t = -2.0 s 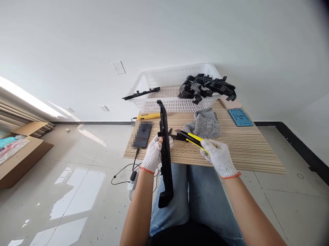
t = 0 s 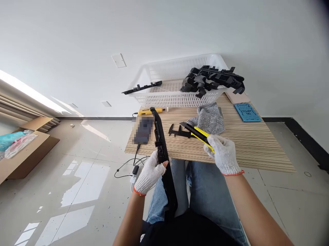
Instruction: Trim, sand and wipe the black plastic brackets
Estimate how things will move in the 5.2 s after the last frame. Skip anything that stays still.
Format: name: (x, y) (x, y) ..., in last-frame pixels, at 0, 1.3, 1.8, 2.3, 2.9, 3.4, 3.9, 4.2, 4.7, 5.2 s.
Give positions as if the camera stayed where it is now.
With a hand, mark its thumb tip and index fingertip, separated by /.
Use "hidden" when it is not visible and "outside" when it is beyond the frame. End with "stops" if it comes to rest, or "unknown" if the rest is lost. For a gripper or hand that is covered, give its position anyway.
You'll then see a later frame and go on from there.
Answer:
long black plastic bracket: (164, 164) (165, 166) (164, 169) (164, 164) (168, 158) (170, 160) (171, 163) (169, 162) stops
yellow and black utility knife: (199, 135) (195, 137) (195, 136) (191, 135) (190, 137) (191, 138) (193, 138) (192, 139) stops
left hand: (169, 163)/(167, 156) (151, 133)/(162, 140) (166, 131)/(163, 128) (161, 128)/(164, 129) (167, 135)/(168, 129) (172, 140)/(171, 131) (176, 147)/(171, 131) (174, 144)/(167, 129) stops
right hand: (206, 137)/(209, 148) (201, 138)/(201, 145) (201, 138)/(202, 146) (197, 136)/(197, 143) (190, 143)/(190, 139) stops

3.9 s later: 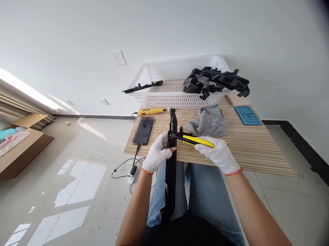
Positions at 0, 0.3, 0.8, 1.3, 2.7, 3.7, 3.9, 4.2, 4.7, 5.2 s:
long black plastic bracket: (171, 165) (170, 164) (167, 164) (168, 163) (164, 165) (164, 165) (170, 162) (167, 166) (170, 162) (170, 166)
yellow and black utility knife: (194, 140) (194, 141) (192, 143) (191, 141) (191, 145) (191, 140) (195, 137) (195, 134) (197, 132) (197, 132)
left hand: (178, 149)/(171, 132) (175, 146)/(167, 130) (172, 144)/(166, 129) (173, 145)/(168, 130) (170, 145)/(167, 132) (171, 142)/(166, 127) (175, 139)/(165, 120) (172, 141)/(162, 117) (167, 121)/(163, 123) (167, 121)/(164, 131)
right hand: (193, 145)/(191, 141) (194, 145)/(192, 143) (193, 146)/(192, 143) (193, 144)/(190, 142) (191, 146)/(189, 143) (191, 144)/(189, 142) (195, 139)/(193, 140) (196, 136)/(195, 138) (197, 135)/(197, 139) (198, 135)/(197, 139)

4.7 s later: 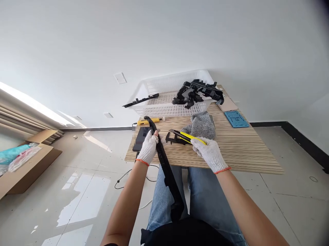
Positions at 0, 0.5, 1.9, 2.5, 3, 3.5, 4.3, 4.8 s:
yellow and black utility knife: (189, 137) (190, 137) (188, 142) (189, 141) (188, 143) (200, 132) (182, 145) (188, 144)
left hand: (161, 129)/(159, 131) (160, 129)/(159, 138) (173, 146)/(169, 135) (170, 143)/(169, 136) (169, 142)/(169, 137) stops
right hand: (189, 140)/(191, 144) (190, 140)/(191, 144) (189, 144)/(190, 144) (191, 141)/(192, 141) (190, 142)/(192, 143) (198, 136)/(198, 141) (181, 150)/(183, 146) (185, 150)/(185, 148)

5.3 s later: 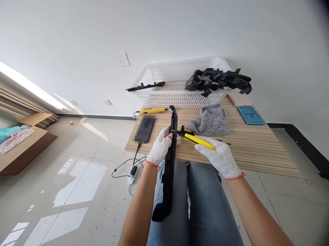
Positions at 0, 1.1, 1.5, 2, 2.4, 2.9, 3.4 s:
yellow and black utility knife: (195, 140) (190, 145) (189, 143) (192, 137) stops
left hand: (175, 133)/(173, 128) (172, 129)/(173, 130) (170, 130)/(169, 128) (169, 129)/(165, 127) (165, 131)/(164, 128) (168, 137)/(161, 123) (164, 128)/(167, 128)
right hand: (194, 145)/(192, 138) (188, 150)/(189, 145) (186, 149)/(189, 147) (189, 142)/(195, 147) stops

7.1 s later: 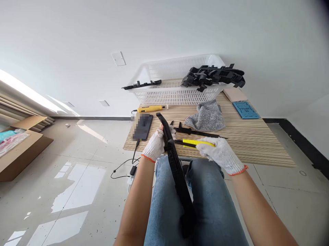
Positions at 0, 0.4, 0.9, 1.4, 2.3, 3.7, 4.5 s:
long black plastic bracket: (177, 171) (161, 169) (163, 172) (166, 175) (166, 176) (168, 173) (166, 171)
yellow and black utility knife: (194, 143) (195, 139) (193, 141) (190, 144) (189, 146) (189, 141) (195, 131)
left hand: (163, 119)/(168, 127) (167, 123)/(167, 132) (166, 121)/(167, 129) (164, 121)/(166, 129) (167, 122)/(166, 132) (164, 120)/(168, 129) (174, 131)/(171, 129)
right hand: (193, 144)/(192, 146) (194, 144)/(192, 145) (191, 144)/(191, 145) (190, 144)/(189, 144) (190, 145)/(187, 143) (189, 142)/(189, 141) (198, 132)/(196, 136)

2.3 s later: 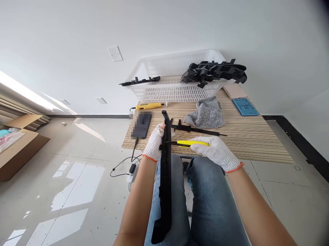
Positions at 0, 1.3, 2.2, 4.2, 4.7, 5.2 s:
yellow and black utility knife: (189, 143) (189, 138) (195, 128) (192, 137) stops
left hand: (167, 120)/(166, 129) (163, 118)/(167, 126) (173, 129)/(170, 127) (166, 122)/(166, 130) stops
right hand: (189, 143)/(187, 141) (189, 140)/(188, 139) (197, 130)/(196, 133) (192, 140)/(191, 143) (192, 140)/(191, 141) (192, 139)/(191, 139)

